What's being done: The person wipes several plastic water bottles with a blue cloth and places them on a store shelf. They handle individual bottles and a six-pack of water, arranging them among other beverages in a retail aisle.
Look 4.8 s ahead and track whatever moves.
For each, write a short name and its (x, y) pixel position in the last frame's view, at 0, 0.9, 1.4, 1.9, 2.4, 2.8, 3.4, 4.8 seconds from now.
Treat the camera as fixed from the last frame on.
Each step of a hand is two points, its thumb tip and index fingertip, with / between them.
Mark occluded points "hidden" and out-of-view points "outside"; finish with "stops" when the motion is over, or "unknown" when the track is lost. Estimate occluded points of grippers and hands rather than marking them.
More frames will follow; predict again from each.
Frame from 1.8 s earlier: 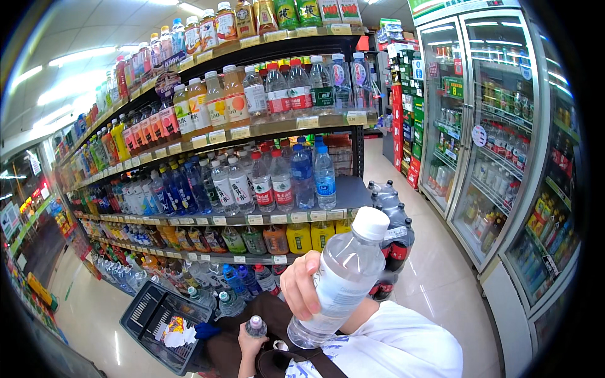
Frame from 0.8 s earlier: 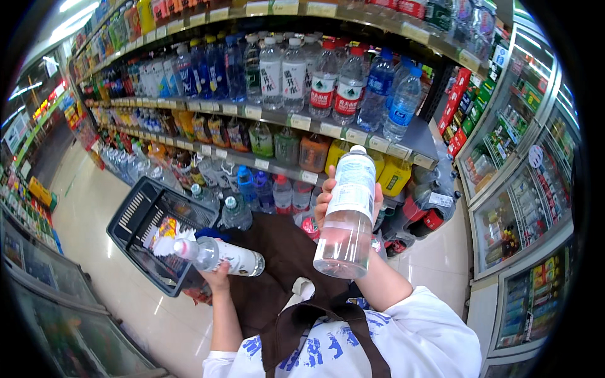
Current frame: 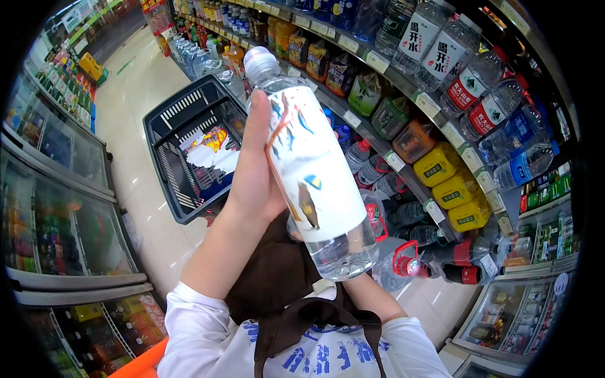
white-capped water bottle with tiger label: (383, 233) (310, 236) stops
sport-cap water bottle with illustrated tree label: (310, 168) (336, 167) (350, 184) (358, 197) (359, 198) (361, 193) (394, 192) (456, 219)
left hand: (241, 97)/(312, 103) (279, 87)/(357, 104) (295, 92)/(382, 117) (324, 98)/(385, 117) (330, 104)/(385, 122) (327, 106)/(382, 120) (351, 133)/(410, 153) (429, 196)/(435, 170)
right hand: (299, 248)/(303, 216) (410, 216)/(370, 192) (347, 292)/(378, 207) (370, 285)/(363, 220) (372, 280)/(360, 220) (355, 282)/(360, 218) (388, 253)/(341, 218) (444, 285)/(405, 234)

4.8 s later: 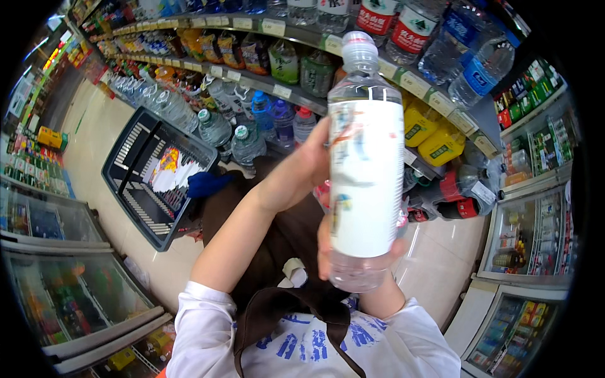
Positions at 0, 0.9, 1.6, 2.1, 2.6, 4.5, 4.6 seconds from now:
white-capped water bottle with tiger label: (256, 225) (256, 225) (256, 225) (256, 225) (256, 225) (269, 173) (269, 174)
sport-cap water bottle with illustrated tree label: (364, 165) (538, 126) (501, 80) (502, 81) (500, 88) stops
left hand: (315, 150)/(348, 112) (517, 147)/(519, 97) (486, 105)/(475, 69) (479, 114)/(478, 82) (307, 171)/(302, 127) (214, 129)/(291, 94) (215, 130)/(290, 96)
right hand: (398, 247)/(329, 198) (500, 139)/(513, 132) (478, 105)/(490, 95) (475, 109)/(485, 95) (493, 122)/(511, 117) (305, 311)/(283, 228) (301, 311)/(282, 229)

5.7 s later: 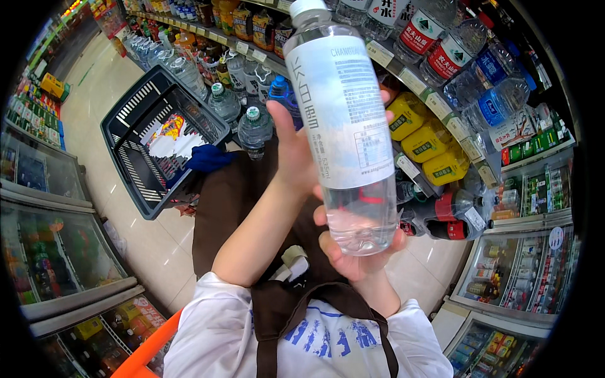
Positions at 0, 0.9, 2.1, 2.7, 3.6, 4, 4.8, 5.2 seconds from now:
white-capped water bottle with tiger label: (344, 130) (368, 122) (349, 135) (351, 130) (322, 140) (304, 145) (375, 142) (351, 139)
left hand: (264, 101)/(364, 82) (355, 88)/(371, 87) (290, 113)/(369, 84) (269, 138)/(345, 98) (277, 149)/(334, 101) (239, 142)/(323, 104) (299, 135)/(344, 116) (315, 154)/(347, 123)
right hand: (413, 233)/(329, 182) (328, 232)/(366, 163) (385, 196)/(320, 190) (347, 215)/(413, 186) (322, 241)/(400, 220) (326, 258)/(351, 180) (326, 217)/(395, 173) (323, 218)/(401, 175)

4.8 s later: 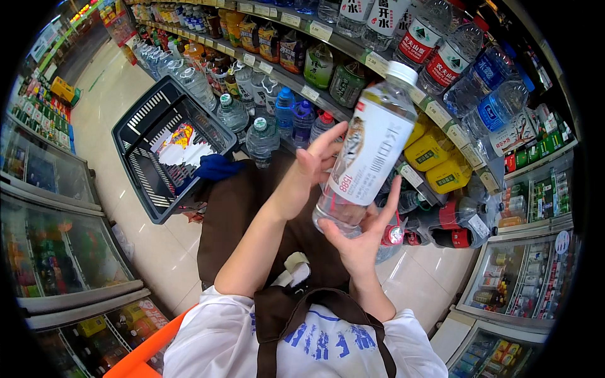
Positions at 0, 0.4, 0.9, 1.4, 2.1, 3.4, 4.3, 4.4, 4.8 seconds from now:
white-capped water bottle with tiger label: (370, 151) (346, 149) (330, 157) (337, 178) (348, 212) (260, 190) (337, 213) (334, 214) (341, 208)
left hand: (295, 146)/(342, 127) (309, 163)/(345, 133) (334, 209)/(346, 158) (334, 230)/(341, 165) (340, 197)/(344, 193) (226, 159)/(265, 141) (321, 165)/(361, 174) (319, 163)/(359, 171) (317, 162)/(364, 167)
right hand: (323, 223)/(392, 181) (322, 225)/(398, 182) (310, 229)/(378, 179) (310, 227)/(364, 178) (307, 214)/(329, 178) (337, 215)/(342, 196) (284, 237)/(401, 153) (283, 240)/(401, 154) (286, 243)/(420, 166)

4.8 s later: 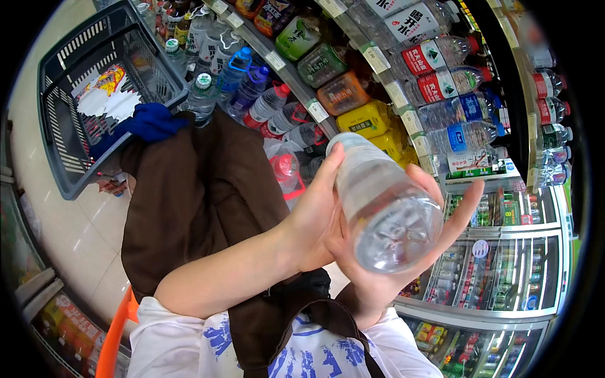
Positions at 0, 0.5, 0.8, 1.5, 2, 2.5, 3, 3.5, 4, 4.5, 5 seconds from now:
white-capped water bottle with tiger label: (383, 206) (359, 169) (364, 160) (327, 146) (337, 163) (353, 145) (352, 152) (351, 151) (362, 140) (363, 141) (331, 131)
left hand: (335, 143)/(388, 163) (306, 121)/(381, 139) (304, 127)/(374, 140) (255, 127)/(347, 134) (282, 149)/(350, 155) (314, 129)/(324, 106) (319, 147)/(327, 119) (316, 140)/(333, 124) (328, 136)/(336, 116) (330, 143)/(336, 119) (366, 192)/(319, 115)
right hand: (326, 250)/(479, 186) (310, 311)/(447, 257) (331, 306)/(437, 251) (320, 267)/(375, 190) (297, 276)/(362, 188) (312, 246)/(399, 198) (303, 237)/(404, 210) (302, 229)/(410, 221) (317, 220)/(415, 206) (318, 220)/(416, 209) (293, 242)/(406, 210)

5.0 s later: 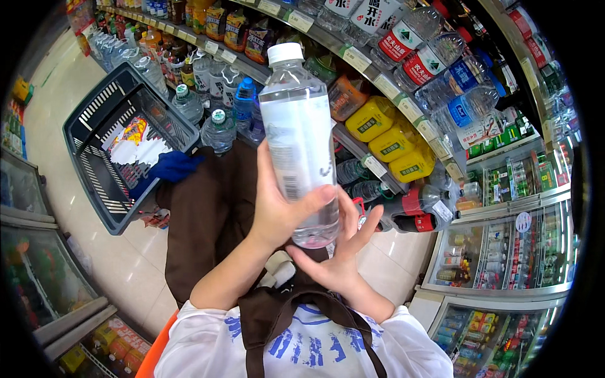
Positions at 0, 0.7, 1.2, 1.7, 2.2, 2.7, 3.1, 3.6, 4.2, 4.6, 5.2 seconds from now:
white-capped water bottle with tiger label: (300, 147) (300, 157) (289, 161) (293, 161) (280, 172) (303, 154) (316, 150) (296, 161) (289, 161) (342, 162) (329, 182)
left hand: (334, 193)/(290, 135) (315, 228)/(289, 142) (275, 223)/(313, 142) (273, 215)/(312, 137) (250, 243)/(319, 158) (262, 190)/(304, 146) (273, 161)/(299, 129) (260, 172)/(306, 131) (252, 188)/(303, 129) (219, 190)/(281, 130) (266, 232)/(239, 112)
right hand: (296, 244)/(386, 201) (290, 245)/(371, 199) (283, 272)/(355, 195) (289, 262)/(336, 187) (281, 265)/(344, 189) (293, 241)/(389, 208) (303, 241)/(393, 211) (290, 255)/(396, 223) (303, 266)/(399, 223) (449, 208)/(461, 168) (453, 201)/(419, 153)

